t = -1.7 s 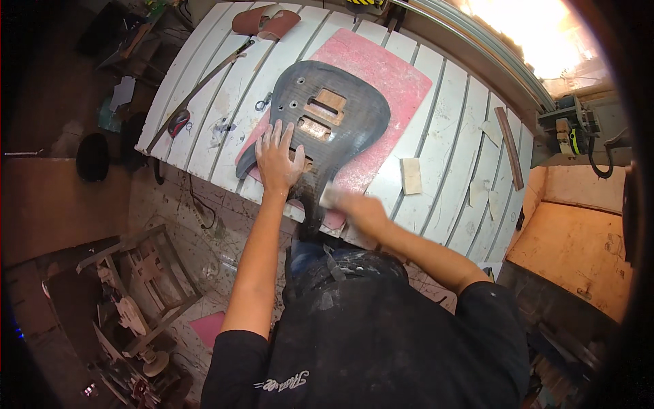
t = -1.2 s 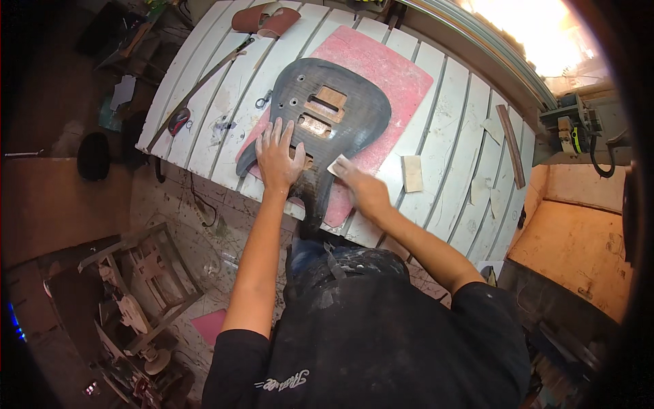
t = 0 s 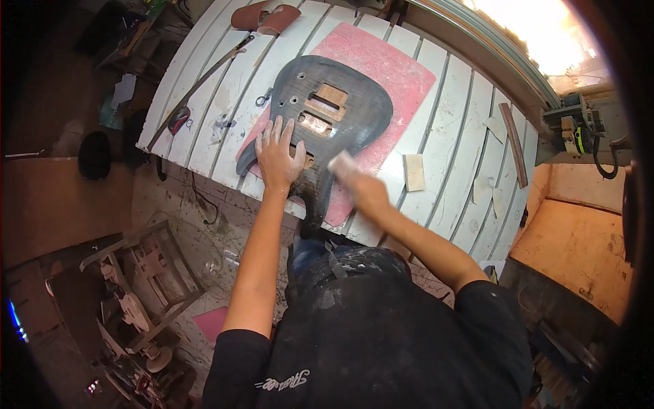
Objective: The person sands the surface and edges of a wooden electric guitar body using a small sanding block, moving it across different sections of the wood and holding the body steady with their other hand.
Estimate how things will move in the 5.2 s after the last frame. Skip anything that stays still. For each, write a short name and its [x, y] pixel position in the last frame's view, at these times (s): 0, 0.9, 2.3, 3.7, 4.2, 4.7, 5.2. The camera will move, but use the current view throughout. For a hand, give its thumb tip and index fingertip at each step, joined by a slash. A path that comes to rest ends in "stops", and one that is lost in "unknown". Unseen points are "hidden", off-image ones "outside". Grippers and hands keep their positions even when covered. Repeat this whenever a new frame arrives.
grey sandpaper piece: [341, 164] [323, 194] [333, 185] [339, 172] [336, 175] [404, 125] [343, 185]
left hand: [301, 144]/[290, 120] [301, 144]/[291, 119] [302, 144]/[291, 119] [301, 144]/[290, 119] [304, 145]/[293, 119] [305, 146]/[289, 123] [329, 190]/[327, 184]
right hand: [343, 191]/[333, 172] [341, 205]/[322, 187] [345, 208]/[328, 192] [349, 191]/[332, 177] [346, 195]/[330, 178] [400, 135]/[402, 123] [368, 184]/[366, 174]

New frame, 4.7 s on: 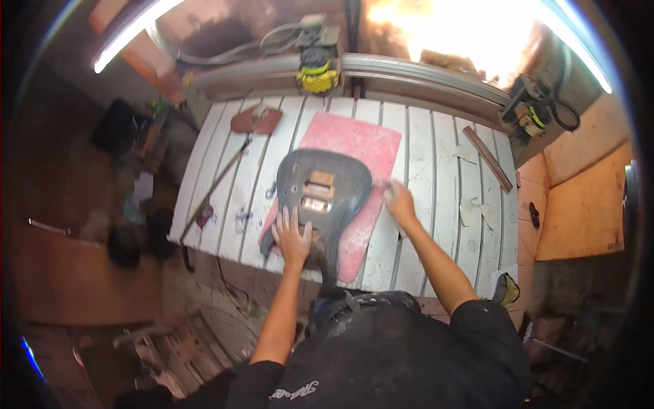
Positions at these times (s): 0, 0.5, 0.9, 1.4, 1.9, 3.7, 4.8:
grey sandpaper piece: [383, 185] [347, 249] [343, 240] [358, 248] [347, 269] [323, 234] [379, 217]
beige sanding block: [401, 221] [401, 221] [397, 219] [359, 269] [348, 283] [319, 233] [377, 220]
left hand: [310, 225]/[293, 210] [336, 255]/[333, 251] [330, 248]/[328, 239] [349, 254]/[347, 243] [340, 265]/[337, 247] [300, 209]/[283, 199] [361, 229]/[349, 200]
right hand: [383, 195]/[382, 184] [368, 243]/[364, 235] [390, 221]/[395, 208] [369, 243]/[354, 240] [354, 252]/[338, 256] [327, 242]/[321, 234] [377, 219]/[383, 209]

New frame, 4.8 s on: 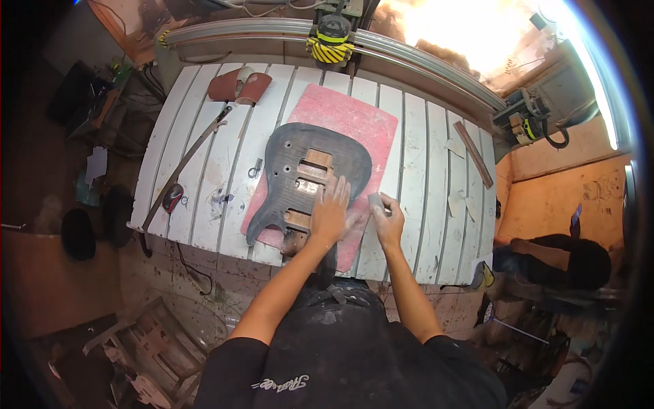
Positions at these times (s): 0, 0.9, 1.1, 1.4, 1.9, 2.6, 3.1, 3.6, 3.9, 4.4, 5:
dark wooden electric guitar body: [310, 184] [311, 185] [311, 185] [309, 186] [313, 180] [320, 164] [317, 166] [321, 159] [323, 160] [321, 159] hidden
pink mat: [331, 167] [331, 167] [331, 167] [331, 167] [335, 165] [318, 186] stops
grey sandpaper piece: [376, 202] [390, 230] [405, 240] [397, 253] [360, 219] [347, 244] [348, 252] [342, 220] [339, 213] [337, 212] [327, 245]
beige sanding block: [377, 207] [390, 241] [406, 249] [398, 256] hidden hidden hidden [342, 220] [339, 213] [337, 212] [327, 245]
left hand: [357, 214]/[346, 183] [334, 294]/[331, 266] [332, 284]/[318, 261] [328, 268]/[300, 249] [328, 270]/[311, 256] [316, 255]/[297, 236] [315, 257]/[296, 243] [328, 250]/[313, 240] [310, 213]/[295, 194] [322, 211]/[295, 166] unknown
right hand: [374, 205]/[379, 195] [393, 230]/[389, 225] [405, 242]/[402, 236] [395, 255]/[397, 245] [352, 227]/[350, 197] [339, 251]/[331, 229] [346, 255]/[343, 242] [340, 232]/[336, 220] [336, 229]/[333, 219] [334, 231]/[330, 223] [329, 253]/[322, 247]

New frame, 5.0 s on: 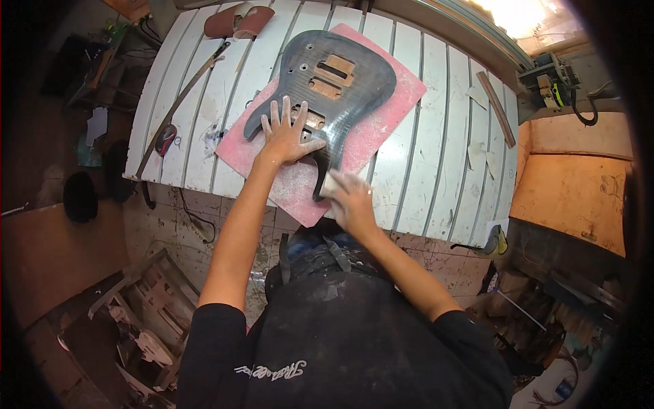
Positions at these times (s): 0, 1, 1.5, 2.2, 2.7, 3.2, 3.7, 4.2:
grey sandpaper piece: [331, 184] [340, 126] [337, 148] [344, 129] [338, 141] [345, 112] [337, 127] [334, 118]
beige sanding block: [331, 184] [340, 126] [337, 148] [344, 129] [338, 141] [345, 112] [337, 127] [334, 118]
right hand: [333, 194]/[326, 186] [336, 149]/[331, 142] [340, 160]/[334, 155] [344, 145]/[337, 139] [341, 151]/[333, 143] [341, 129]/[338, 123] [335, 141]/[331, 135] [332, 131]/[327, 125]

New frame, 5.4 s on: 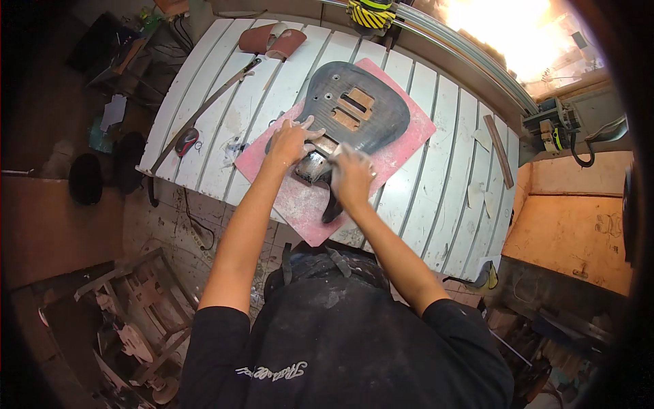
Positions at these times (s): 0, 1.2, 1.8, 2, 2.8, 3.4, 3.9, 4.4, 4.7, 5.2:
grey sandpaper piece: [339, 152] [336, 163] [356, 138] [337, 164] [377, 203] [354, 213] [354, 230] [353, 248] [347, 250] [354, 185]
beige sanding block: [339, 152] [336, 163] [356, 138] [337, 164] [378, 210] [360, 231] [363, 245] [362, 258] [356, 260] [354, 185]
left hand: [311, 151]/[324, 133] [310, 151]/[324, 134] [311, 151]/[324, 133] [310, 151]/[322, 134] [355, 209]/[355, 181] [345, 221]/[344, 204] [343, 238]/[347, 219] [340, 255]/[339, 236] [335, 256]/[332, 235] [307, 177]/[299, 160]
right hand: [330, 171]/[328, 163] [332, 175]/[329, 168] [348, 155]/[345, 150] [334, 175]/[332, 169] [375, 207]/[375, 199] [373, 206]/[350, 208] [374, 217]/[352, 220] [364, 236]/[347, 243] [355, 244]/[341, 245] [347, 198]/[346, 188]

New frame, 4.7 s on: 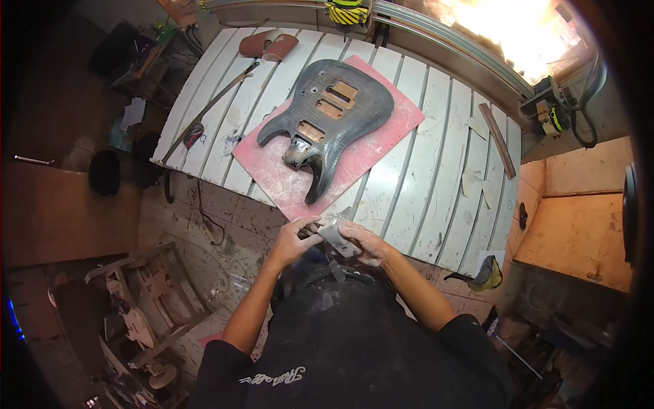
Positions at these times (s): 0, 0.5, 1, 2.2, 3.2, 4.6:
grey sandpaper piece: [333, 233] [341, 170] [333, 168] [327, 178] [333, 166] [325, 190]
beige sanding block: [342, 243] [341, 170] [333, 168] [327, 178] [333, 166] [325, 190]
left hand: [322, 238]/[320, 218] [298, 163]/[291, 148] [325, 145]/[300, 109] [324, 145]/[300, 109] unknown
right hand: [339, 226]/[328, 228] [335, 182]/[333, 173] [330, 183]/[325, 175] [322, 194]/[319, 186] [329, 182]/[328, 173] [321, 198]/[322, 192]

